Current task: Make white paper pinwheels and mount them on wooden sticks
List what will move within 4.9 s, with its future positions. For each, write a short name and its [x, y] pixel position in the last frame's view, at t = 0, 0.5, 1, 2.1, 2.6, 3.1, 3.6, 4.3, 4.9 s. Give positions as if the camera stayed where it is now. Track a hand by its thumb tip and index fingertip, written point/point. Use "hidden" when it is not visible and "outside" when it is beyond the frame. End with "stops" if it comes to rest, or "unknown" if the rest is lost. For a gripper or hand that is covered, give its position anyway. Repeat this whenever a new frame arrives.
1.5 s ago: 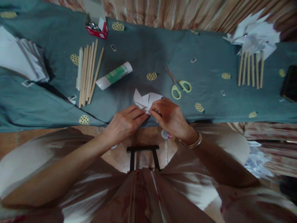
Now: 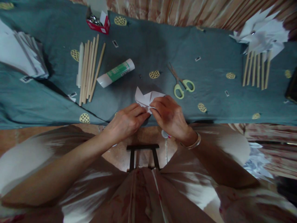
left hand: [144, 118]/[149, 117] [144, 118]/[148, 117] [137, 109]/[142, 107] [143, 101]/[142, 104] [145, 102]/[142, 105] [146, 103]/[143, 104] stops
right hand: [151, 109]/[150, 112] [152, 110]/[146, 112] [154, 111]/[145, 108] [154, 113]/[149, 111] [155, 113]/[147, 111] [154, 112]/[148, 110] [154, 113]/[148, 110] [154, 112]/[149, 112] [154, 111]/[148, 107]

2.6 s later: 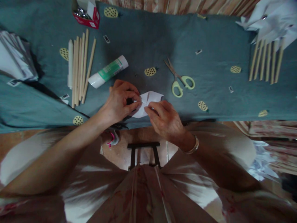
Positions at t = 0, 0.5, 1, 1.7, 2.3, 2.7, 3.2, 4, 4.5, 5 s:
white paper pinwheel: [146, 103] [146, 103] [146, 102] [147, 102] [147, 102] [146, 101] [143, 101] [143, 91] [145, 84] [146, 66]
left hand: [141, 102]/[138, 105] [142, 103]/[139, 104] [143, 102]/[141, 104] [145, 101]/[140, 104] [144, 101]/[141, 104] [143, 99]/[141, 97] [127, 95]/[128, 97] [147, 97]/[144, 101] [152, 88]/[149, 88] [152, 72]/[149, 70]
right hand: [151, 114]/[143, 112] [151, 113]/[145, 111] [150, 114]/[144, 111] [150, 113]/[145, 112] [150, 112]/[144, 107] [150, 111]/[143, 109] [149, 112]/[144, 111] [149, 106]/[142, 103] [149, 104]/[144, 93] [153, 86]/[153, 83]

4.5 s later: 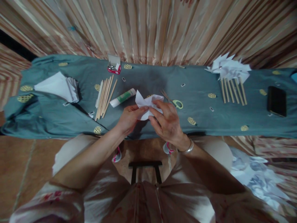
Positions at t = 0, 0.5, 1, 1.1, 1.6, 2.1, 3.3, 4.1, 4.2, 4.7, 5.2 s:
white paper pinwheel: [148, 105] [148, 96] [149, 94] [149, 95] [149, 95] [150, 97] [150, 96] [149, 96] [149, 96] [152, 98] [154, 103]
left hand: [152, 107]/[150, 107] [151, 99]/[150, 97] [153, 99]/[152, 97] [152, 99]/[152, 97] [153, 100]/[153, 98] [155, 101]/[152, 101] [152, 98]/[152, 96] [152, 99]/[153, 97] [153, 99]/[153, 97] [153, 100]/[153, 98] [155, 105]/[155, 103]
right hand: [150, 117]/[147, 110] [152, 106]/[152, 104] [153, 102]/[155, 104] [154, 101]/[155, 104] [154, 102]/[154, 105] [154, 102]/[154, 106] [160, 102]/[154, 98] [159, 103]/[150, 99] [160, 103]/[151, 99] [164, 99]/[159, 93] [166, 108]/[161, 107]

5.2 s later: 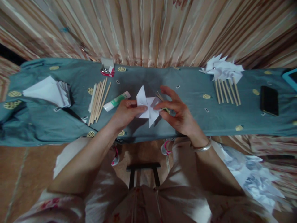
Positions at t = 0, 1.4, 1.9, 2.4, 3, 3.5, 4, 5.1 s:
left hand: [149, 109]/[149, 107] [152, 113]/[150, 114] [154, 112]/[152, 112] [154, 111]/[153, 111] [154, 112]/[152, 113] [153, 111]/[152, 111] [150, 105]/[149, 103] [150, 105]/[149, 104]
right hand: [159, 112]/[154, 110] [155, 113]/[153, 115] [155, 112]/[154, 114] [155, 111]/[153, 113] [155, 112]/[153, 114] [154, 111]/[152, 109] [153, 104]/[151, 107] [148, 106]/[150, 111]

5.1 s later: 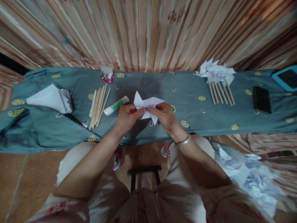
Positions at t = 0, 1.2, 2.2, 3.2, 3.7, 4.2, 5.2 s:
white paper pinwheel: [147, 107] [147, 95] [86, 69] [41, 66] [53, 67] [55, 67] [35, 65]
left hand: [148, 109]/[147, 108] [148, 96]/[146, 97] [88, 69]/[88, 77] [49, 68]/[47, 86] [62, 73]/[57, 86] [64, 73]/[60, 82] [48, 68]/[44, 71]
right hand: [146, 109]/[149, 114] [163, 92]/[158, 98] [144, 102]/[142, 103] [104, 73]/[105, 75] [99, 76]/[100, 70] unknown

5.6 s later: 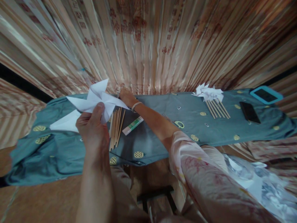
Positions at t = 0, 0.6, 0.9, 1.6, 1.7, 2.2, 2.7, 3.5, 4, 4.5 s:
white paper pinwheel: [98, 102] [98, 102] [99, 102] [99, 102] [100, 102] [138, 107] [135, 105] [121, 102] [104, 102] [106, 102]
left hand: [104, 103]/[98, 118] [105, 106]/[99, 118] [106, 106]/[98, 120] [105, 106]/[99, 117] [107, 107]/[101, 117] [140, 110]/[137, 112] [139, 107]/[136, 109] [125, 101]/[121, 105] [110, 101]/[106, 105] [111, 103]/[107, 106]
right hand: [120, 97]/[121, 99] [119, 98]/[121, 98] [118, 98]/[120, 98] [122, 96]/[124, 99] [131, 100]/[132, 104] [160, 135]/[159, 136] [162, 136]/[160, 138] [147, 124]/[146, 125] [136, 105]/[133, 108] [125, 99]/[124, 101]

